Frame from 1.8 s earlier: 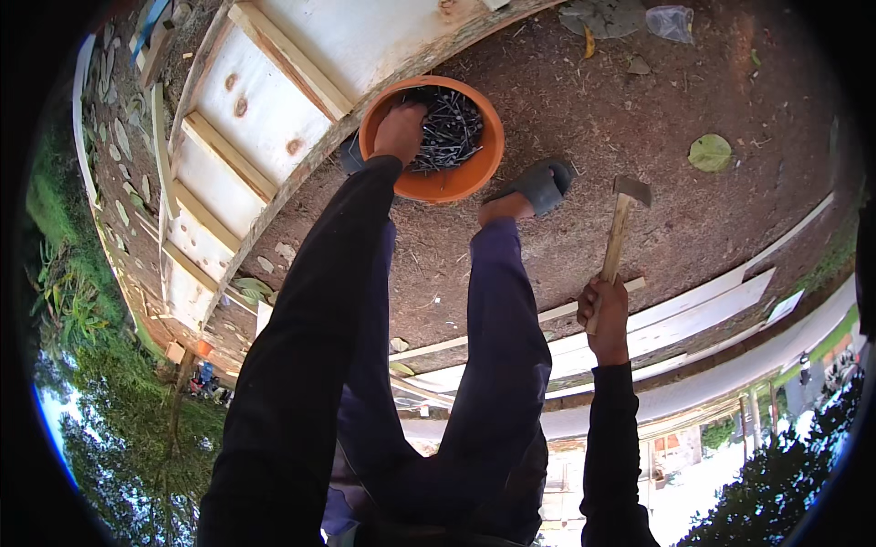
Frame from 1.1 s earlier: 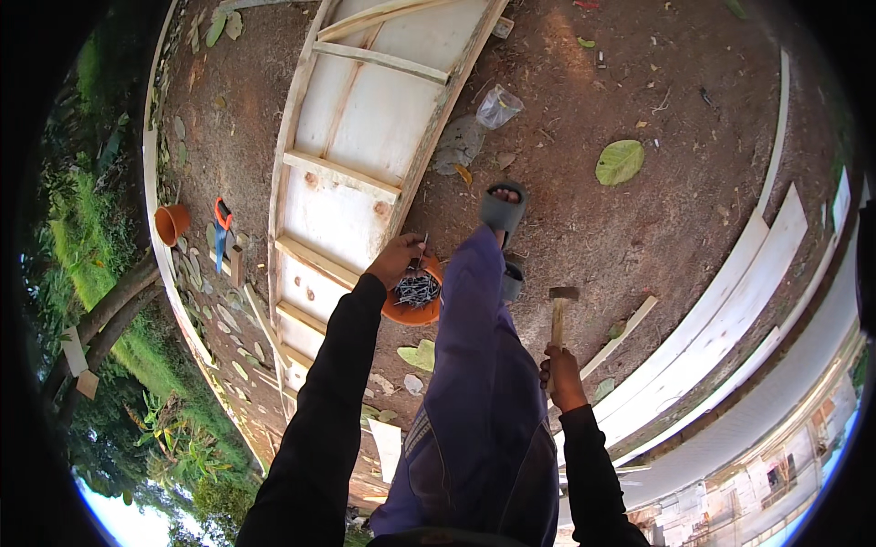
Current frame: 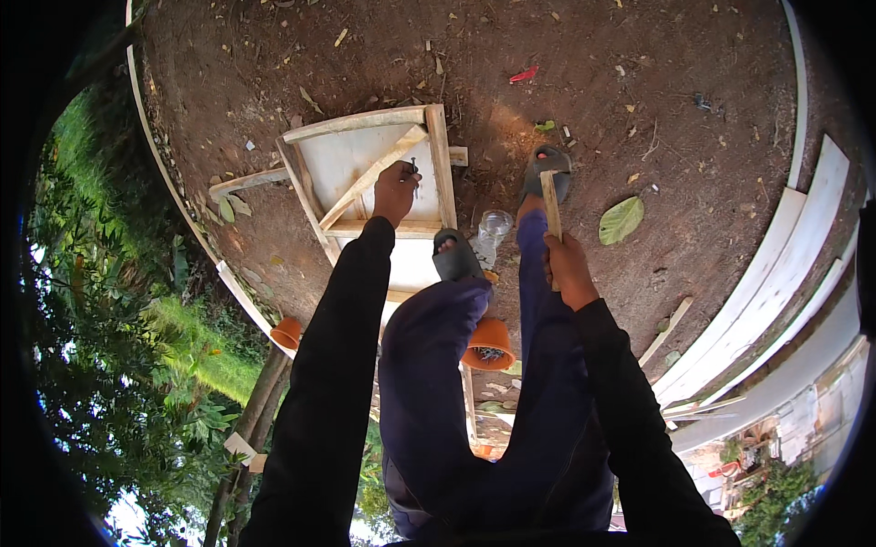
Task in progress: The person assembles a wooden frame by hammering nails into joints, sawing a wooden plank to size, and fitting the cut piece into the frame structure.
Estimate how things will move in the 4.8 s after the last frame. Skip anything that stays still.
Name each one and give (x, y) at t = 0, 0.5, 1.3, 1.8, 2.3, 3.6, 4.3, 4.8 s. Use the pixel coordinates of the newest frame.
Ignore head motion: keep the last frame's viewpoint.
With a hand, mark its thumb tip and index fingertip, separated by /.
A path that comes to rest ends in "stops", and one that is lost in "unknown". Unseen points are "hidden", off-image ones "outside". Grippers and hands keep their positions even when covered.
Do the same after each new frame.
hammer with wooden handle: (552, 211) (512, 180) (484, 181) (488, 189) (493, 178) stops
metal nail: (413, 170) (416, 102) (442, 87) (457, 82) (450, 81) (435, 110) stops
left hand: (419, 176)/(415, 173) (420, 105)/(419, 100) (442, 90)/(441, 88) (458, 88)/(459, 83) (451, 89)/(450, 84) (437, 108)/(436, 104) stops
right hand: (546, 235)/(544, 246) (508, 208)/(508, 218) (476, 210)/(479, 224) (480, 218)/(483, 228) (489, 203)/(488, 220) (491, 209)/(489, 214) (491, 203)/(491, 219) (494, 200)/(493, 217)

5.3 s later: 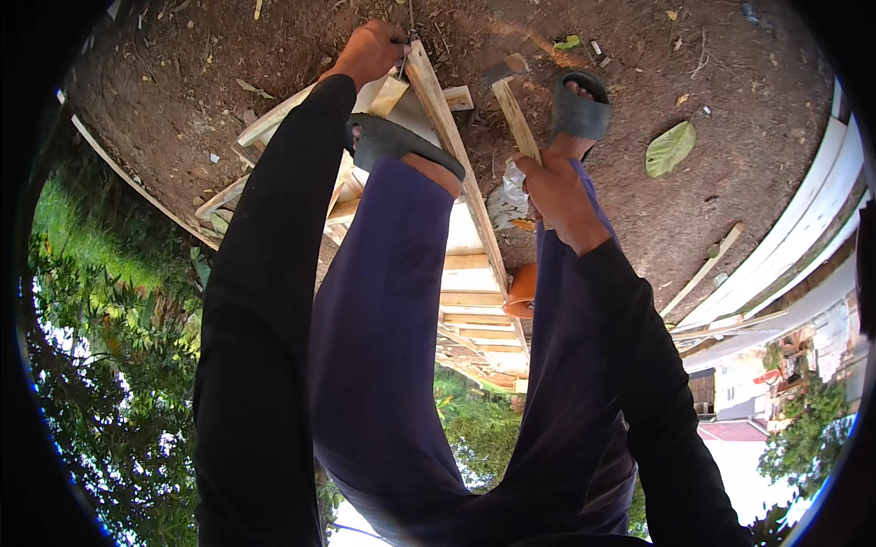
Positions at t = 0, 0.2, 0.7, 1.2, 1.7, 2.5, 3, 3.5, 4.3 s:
hammer with wooden handle: (517, 122) (518, 113) (515, 127) (530, 134) (517, 120) (519, 65) (534, 49) (509, 61) (506, 61)
metal nail: (405, 57) (406, 57) (429, 32) (437, 35) (432, 36) (432, 36) (433, 38) (434, 39) (441, 39)
left hand: (408, 48)/(405, 46) (407, 48)/(406, 45) (424, 36)/(417, 30) (430, 28)/(422, 29) (429, 27)/(422, 28) (430, 26)/(429, 22) (431, 29)/(427, 28) (435, 30)/(436, 26) (433, 32)/(434, 29)
right hand: (519, 158)/(523, 175) (522, 149)/(529, 166) (513, 168)/(520, 174) (529, 168)/(529, 182) (520, 163)/(516, 163) (526, 83)/(525, 107) (526, 57)/(527, 83) (514, 88)/(518, 106) (520, 89)/(520, 99)

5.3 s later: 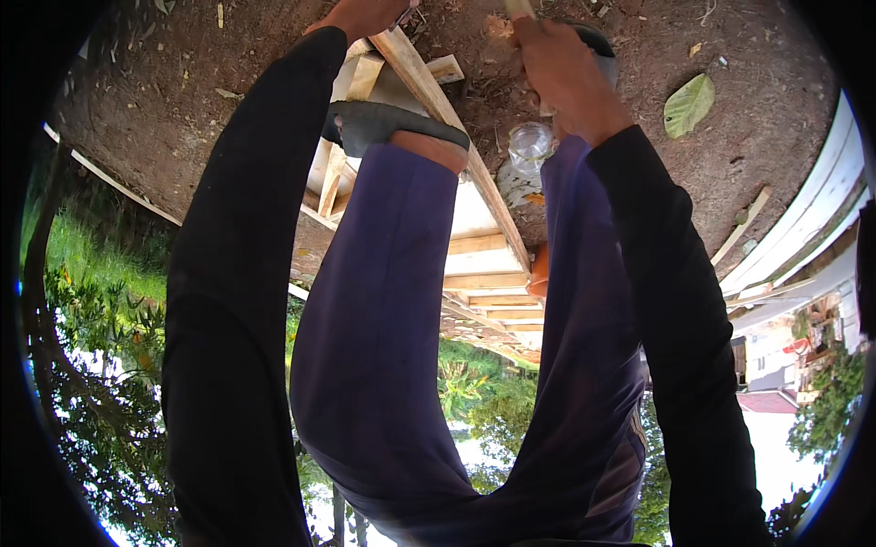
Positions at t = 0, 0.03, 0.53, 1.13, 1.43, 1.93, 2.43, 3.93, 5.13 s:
hammer with wooden handle: (520, 11) (486, 17) (521, 4) outside outside outside hidden hidden outside
left hand: (406, 1)/outside (405, 2)/outside (399, 1)/outside (361, 17)/outside (425, 236)/(425, 200) (555, 355)/(556, 344) (552, 365)/(553, 347) (564, 358)/(561, 341) (575, 360)/(573, 338)
right hand: (510, 39)/(514, 49) (511, 42)/(518, 51) (533, 23)/(528, 41) outside/(572, 2) outside/(563, 21) outside outside outside (626, 1)/(599, 11)

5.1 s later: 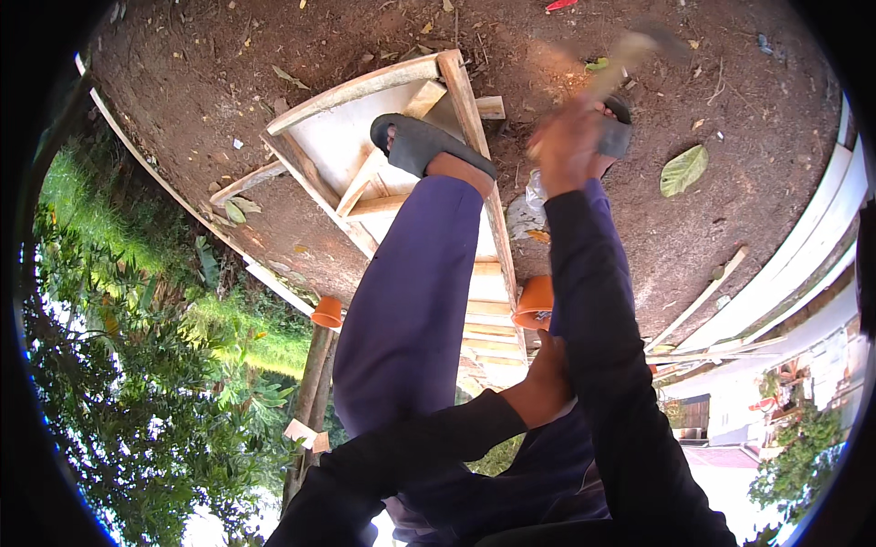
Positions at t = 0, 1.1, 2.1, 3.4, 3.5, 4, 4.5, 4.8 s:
hammer with wooden handle: (612, 72) (465, 107) (493, 121) (763, 89) (770, 73) (609, 222) (562, 308) (555, 321)
left hand: (566, 376)/(564, 358) (563, 365)/(581, 361) (607, 384)/(619, 366) (749, 275)/(744, 253) (773, 270)/(773, 248) (633, 336)/(627, 322) (719, 340)/(726, 316) (781, 340)/(787, 321)
right hand: (649, 89)/(627, 93) (555, 100)/(527, 115) (500, 128)/(479, 152) (772, 104)/(779, 94) (780, 73)/(783, 64) (633, 241)/(637, 217) (565, 320)/(568, 304) (599, 320)/(589, 307)

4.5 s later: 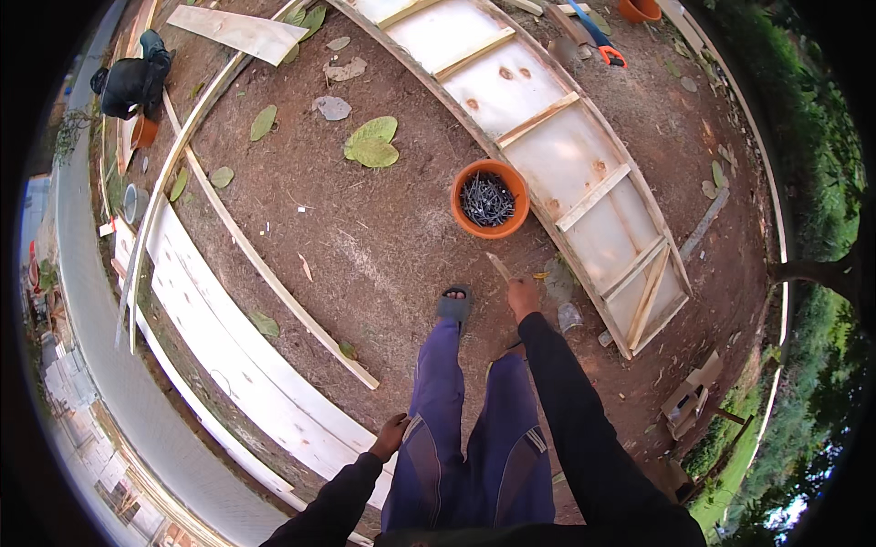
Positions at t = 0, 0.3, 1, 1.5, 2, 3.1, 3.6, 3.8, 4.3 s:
hammer with wooden handle: (501, 268) (461, 215) (461, 215) (461, 215) (461, 215) (461, 215) (461, 215) (461, 215) hidden
left hand: (411, 418)/(410, 415) (424, 476)/(424, 473) (299, 344)/(300, 342) (268, 395)/(279, 392) (191, 311)/(205, 311) (140, 249)/(147, 254) (113, 217)/(118, 219) (125, 198)/(130, 202) (169, 139)/(174, 145)
right hand: (508, 279)/(511, 287) (481, 303)/(492, 298) (555, 201)/(556, 204) (315, 218)/(338, 207) (216, 227)/(233, 210) (147, 142)/(156, 138) (129, 149)/(142, 146) (142, 127)/(156, 126) (195, 48)/(210, 51)

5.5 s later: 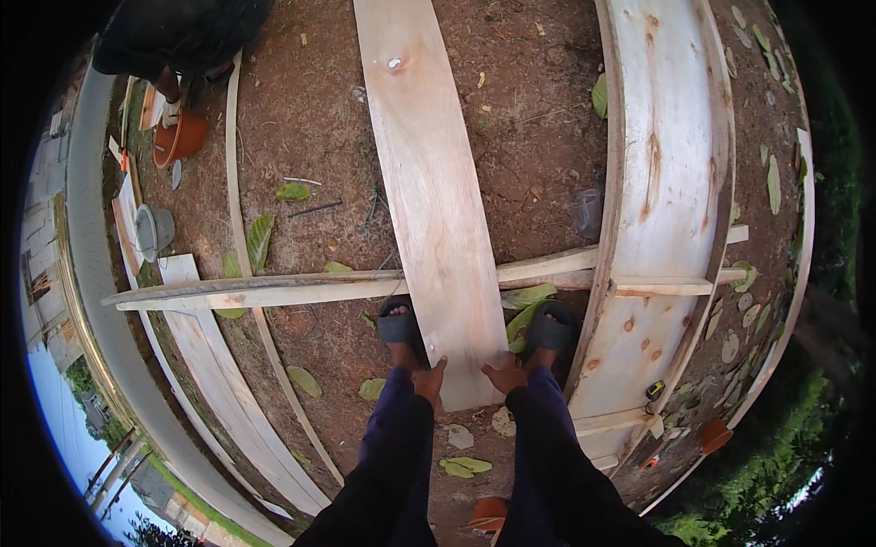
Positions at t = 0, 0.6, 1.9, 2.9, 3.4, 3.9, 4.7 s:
long thin plywood plank: (427, 171) (470, 171) (470, 138) (515, 190) stops
long pale wooden batten: (363, 290) (363, 290) (363, 290) (487, 273) (477, 279) (472, 287) (435, 299)
long wooden frame with plywood backing: (657, 280) (657, 280) (657, 280) (660, 313) stops
left hand: (445, 361)/(420, 363) (457, 368)/(459, 376) (398, 252)/(406, 249) (504, 282)/(506, 262) (501, 285)/(506, 265) (415, 303)/(419, 281) (331, 349)/(323, 325)
right hand: (479, 365)/(507, 354) (545, 338)/(544, 343) (534, 254)/(522, 262) (587, 325)/(601, 327) (593, 325)/(609, 326) (588, 336)/(604, 336) (597, 335)/(617, 338)

